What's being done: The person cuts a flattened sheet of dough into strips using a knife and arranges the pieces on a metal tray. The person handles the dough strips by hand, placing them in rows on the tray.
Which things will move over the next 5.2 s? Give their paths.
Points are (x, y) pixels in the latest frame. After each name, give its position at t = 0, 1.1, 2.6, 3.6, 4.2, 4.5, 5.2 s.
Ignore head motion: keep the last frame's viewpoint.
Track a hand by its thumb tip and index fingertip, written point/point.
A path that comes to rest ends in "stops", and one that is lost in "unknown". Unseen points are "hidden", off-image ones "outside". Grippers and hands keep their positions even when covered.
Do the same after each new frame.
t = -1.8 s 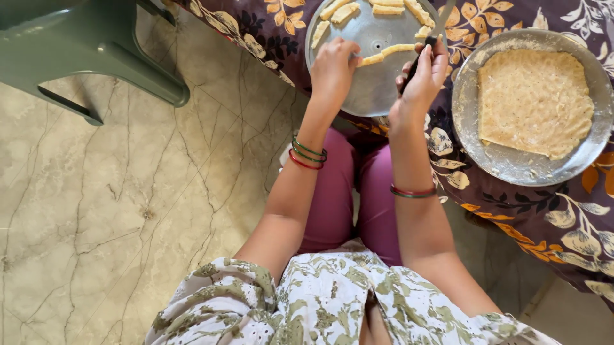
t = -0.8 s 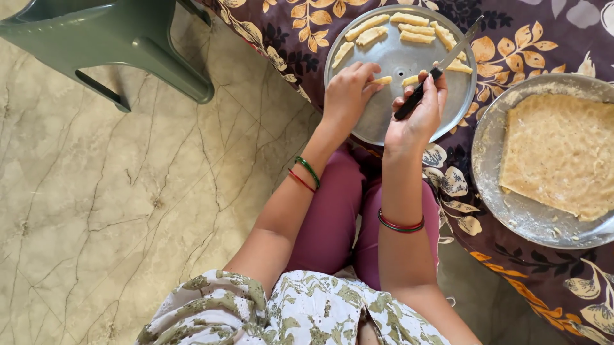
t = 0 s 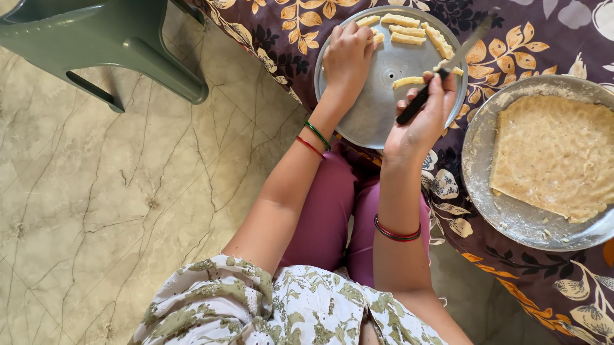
black-handled knife: (445, 70) (483, 88) (436, 76) (434, 76) (432, 79) (434, 77) (425, 90)
short dough strip: (409, 81) (417, 79) (343, 60) (339, 64) (340, 63) (341, 65) (345, 70)
left hand: (376, 42)/(368, 39) (418, 83)/(410, 74) (347, 64)/(339, 64) (335, 78)/(328, 59) (347, 72)/(334, 59) (372, 49)/(360, 42) (371, 49)/(361, 42)
right hand: (440, 81)/(446, 71) (482, 96)/(480, 89) (430, 87)/(438, 74) (427, 88)/(436, 74) stops

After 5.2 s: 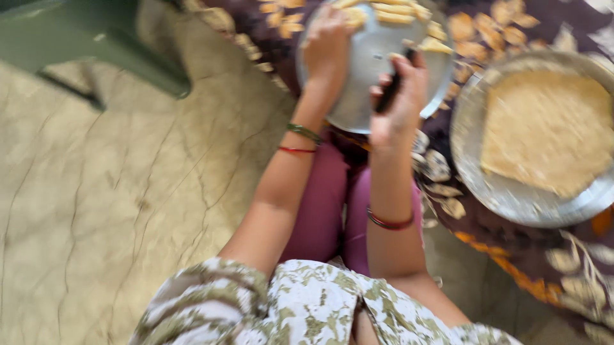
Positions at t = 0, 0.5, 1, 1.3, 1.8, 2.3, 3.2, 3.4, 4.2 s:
black-handled knife: (405, 59) (557, 136) (525, 134) (518, 138) (517, 137) (514, 135) (515, 138) (511, 142) (509, 154)
left hand: (349, 25)/(338, 19) (492, 111)/(506, 91) (484, 142)/(494, 113) (482, 144)/(494, 112) unknown
right hand: (404, 60)/(415, 46) (529, 152)/(558, 132) (517, 151)/(539, 128) (513, 152)/(529, 129) (513, 152)/(527, 136) (510, 150)/(525, 138) (517, 150)/(536, 155) (513, 161)/(536, 165) (528, 205)/(532, 204)

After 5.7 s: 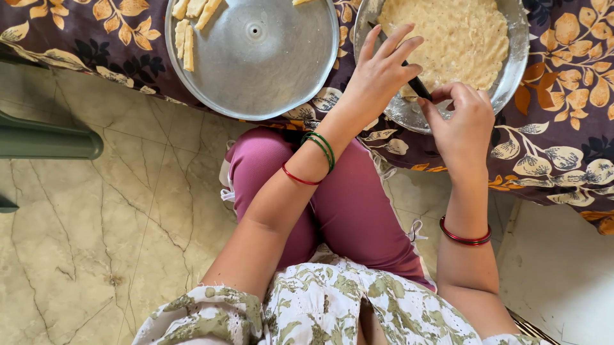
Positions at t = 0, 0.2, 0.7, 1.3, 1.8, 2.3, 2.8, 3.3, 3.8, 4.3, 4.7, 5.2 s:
black-handled knife: (402, 67) (398, 63) (424, 47) (416, 44) (405, 50) (404, 52) (403, 54) (404, 58) (407, 67) (411, 75) (417, 86) (421, 95)
left hand: (393, 77)/(410, 72) (391, 78)/(406, 76) (362, 55)/(369, 11) (382, 68)/(378, 44) (381, 71)/(378, 44) (387, 70)/(377, 42) (386, 68)/(377, 42) stops
right hand: (420, 101)/(435, 103) (411, 97)/(429, 88) (438, 80)/(437, 73) (422, 67)/(430, 69) (412, 69)/(422, 72) (410, 70)/(422, 76) (406, 74)/(419, 79) (407, 79)/(421, 85) (408, 87)/(423, 94) (414, 95)/(429, 98) (418, 106)/(433, 113) (425, 116)/(439, 125)

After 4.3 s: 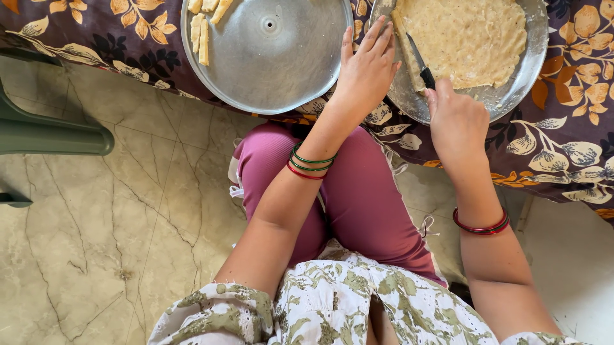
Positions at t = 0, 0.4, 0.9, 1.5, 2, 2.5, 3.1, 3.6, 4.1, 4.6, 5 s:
black-handled knife: (424, 70) (429, 82) (434, 91) (443, 105) (448, 117) (474, 82) (419, 47) (419, 49) (422, 62) (431, 83) (437, 98)
right hand: (426, 91)/(442, 94) (430, 102)/(446, 109) (438, 112)/(452, 122) (447, 126)/(459, 136) (450, 139)/(462, 149) (470, 109)/(480, 113) (423, 66)/(437, 74) (421, 69)/(435, 79) (425, 80)/(438, 93) (434, 102)/(447, 114) (441, 119)/(455, 131)

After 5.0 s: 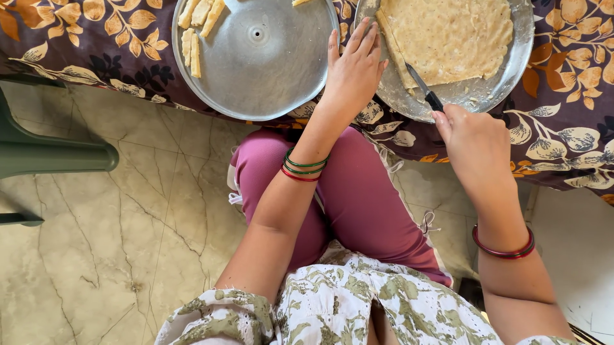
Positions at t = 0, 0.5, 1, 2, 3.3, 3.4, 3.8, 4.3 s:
black-handled knife: (428, 93) (433, 104) (443, 119) (419, 83) (432, 104) (432, 104) (430, 110) (433, 85)
right hand: (434, 114)/(448, 125) (440, 126)/(452, 137) (451, 139)/(463, 144) (427, 103)/(432, 104) (444, 124)/(449, 120) (445, 124)/(450, 120) (444, 128)/(449, 123) (447, 105)/(452, 104)

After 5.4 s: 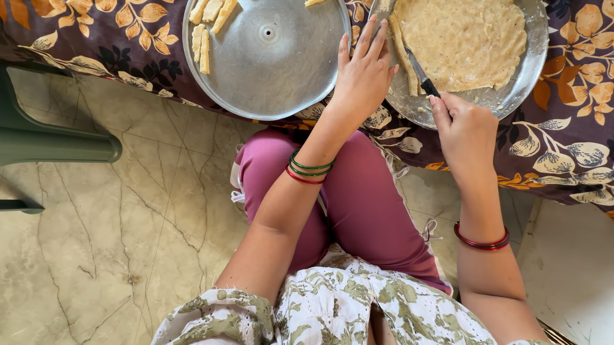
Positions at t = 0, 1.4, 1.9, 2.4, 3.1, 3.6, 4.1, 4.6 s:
black-handled knife: (424, 80) (428, 72) (431, 89) (438, 98) (467, 57) (467, 37) (469, 48) (469, 48)
left hand: (394, 66)/(383, 46) (394, 65)/(378, 39) (393, 66)/(378, 38) (393, 65)/(378, 38) (384, 53)/(402, 32) (384, 48)/(404, 37) (384, 43)/(402, 36) (382, 43)/(397, 34)
right hand: (433, 97)/(436, 98) (437, 89)/(442, 91) (443, 106)/(448, 103) (450, 116)/(455, 112) (483, 73)/(485, 85) (412, 75)/(426, 63) (408, 76)/(415, 66) (401, 70)/(412, 54)

